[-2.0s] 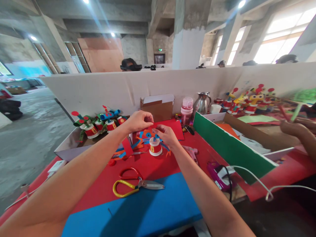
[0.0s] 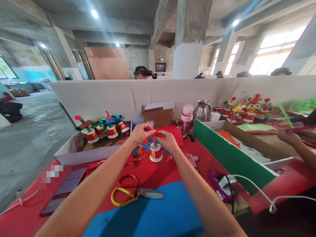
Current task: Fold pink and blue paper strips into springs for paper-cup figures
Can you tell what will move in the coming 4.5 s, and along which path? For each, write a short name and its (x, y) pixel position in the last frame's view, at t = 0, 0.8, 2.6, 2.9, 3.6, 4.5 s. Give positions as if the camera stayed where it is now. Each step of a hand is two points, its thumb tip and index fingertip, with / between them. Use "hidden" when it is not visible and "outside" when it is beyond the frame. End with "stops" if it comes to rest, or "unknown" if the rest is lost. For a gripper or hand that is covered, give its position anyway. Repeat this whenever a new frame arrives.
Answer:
paper-cup figure with orange head: (156, 149) (156, 149) (145, 130) (136, 128) (123, 125) (123, 126)
left hand: (156, 131)/(152, 132) (141, 143)/(139, 146) (147, 132)/(145, 128) unknown
right hand: (153, 136)/(153, 135) (177, 151)/(172, 156) (155, 179)/(164, 189) (154, 179)/(163, 190) stops

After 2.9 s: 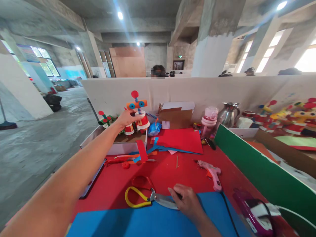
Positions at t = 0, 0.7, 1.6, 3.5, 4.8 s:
paper-cup figure with orange head: (154, 129) (140, 124) (140, 125) (89, 128) (97, 134)

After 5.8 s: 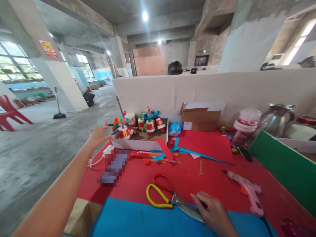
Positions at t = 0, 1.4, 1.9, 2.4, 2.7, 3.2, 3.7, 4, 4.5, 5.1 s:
paper-cup figure with orange head: (123, 128) (137, 126) stops
red paper strip: (165, 149) (165, 149) (165, 149) (165, 149) (165, 149) (165, 150) (181, 157) (192, 165) (196, 167) (216, 168)
left hand: (112, 134)/(108, 127) (137, 128)/(134, 124) (136, 139)/(137, 137) (177, 167)/(177, 172) (177, 176)/(177, 180) (164, 158)/(163, 151) (178, 170)/(186, 166) (185, 182)/(192, 188) (151, 136)/(154, 135) (158, 131)/(158, 134)
right hand: (191, 195)/(200, 210) (191, 194)/(200, 209) (191, 194)/(199, 210) (191, 159)/(190, 169) (192, 161)/(191, 171) (188, 163)/(189, 173) (191, 160)/(182, 163) (190, 161)/(186, 162) (194, 160)/(191, 162) (220, 156)/(218, 159)

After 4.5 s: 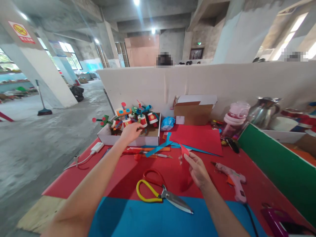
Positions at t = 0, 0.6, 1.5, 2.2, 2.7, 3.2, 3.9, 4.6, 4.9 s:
red paper strip: (185, 161) (205, 161) (204, 158) (203, 151) (195, 159) (190, 144) hidden hidden hidden
straight blue paper strip: (156, 149) (156, 149) (156, 149) (156, 149) (156, 149) (156, 149) (156, 149) (159, 147) (160, 143)
left hand: (142, 131)/(145, 130) (149, 126)/(150, 129) unknown
right hand: (184, 154)/(182, 156) (209, 149)/(207, 152) (205, 150)/(204, 153) (204, 150)/(202, 154) (193, 153)/(194, 152) (202, 150)/(199, 153) (186, 153)/(182, 160) (180, 156)/(177, 164) (177, 156)/(174, 161)

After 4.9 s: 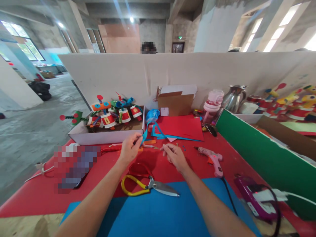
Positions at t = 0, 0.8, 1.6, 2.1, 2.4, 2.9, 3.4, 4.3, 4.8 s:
straight blue paper strip: (145, 134) (167, 138) stops
pale pink paper scrap: (171, 140) (171, 140) (171, 140) (172, 146) (173, 151) (174, 153) (166, 158) hidden hidden
left hand: (143, 138)/(144, 140) (144, 139)/(141, 141) (150, 155)/(160, 150) (152, 151)/(156, 153) (157, 151)/(159, 153) (164, 166)/(166, 168) (162, 148)/(165, 151) (163, 161)/(166, 163) (166, 148)/(170, 148)
right hand: (163, 145)/(161, 150) (182, 135)/(183, 141) (177, 154)/(171, 148) (177, 153)/(173, 152) (177, 151)/(176, 153) (178, 153)/(177, 155) (175, 153)/(171, 151) (177, 152)/(173, 153) (169, 152)/(169, 149)

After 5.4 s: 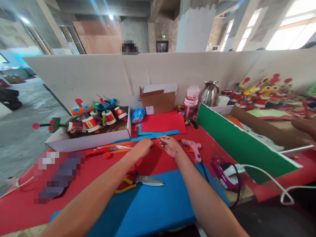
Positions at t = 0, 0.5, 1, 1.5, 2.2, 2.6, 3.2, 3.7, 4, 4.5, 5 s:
pale pink paper scrap: (163, 139) (165, 138) (165, 138) (165, 138) hidden hidden (231, 214) hidden hidden hidden hidden
left hand: (149, 147)/(150, 150) (149, 148)/(149, 150) (147, 152)/(150, 155) (147, 161)/(149, 162) (156, 141)/(160, 143) (141, 141)/(145, 140) (132, 145)/(137, 144) (122, 140)/(127, 137) (119, 142)/(123, 141) (131, 147)/(132, 148) (130, 146)/(131, 149)
right hand: (158, 138)/(160, 138) (160, 139)/(161, 136) (161, 139)/(161, 137) (160, 140)/(160, 138) (160, 134)/(157, 141) (152, 142)/(153, 144) (209, 213)/(211, 220) (158, 145)/(162, 155) (148, 136)/(149, 147) (148, 138)/(149, 148) (147, 140)/(148, 149)

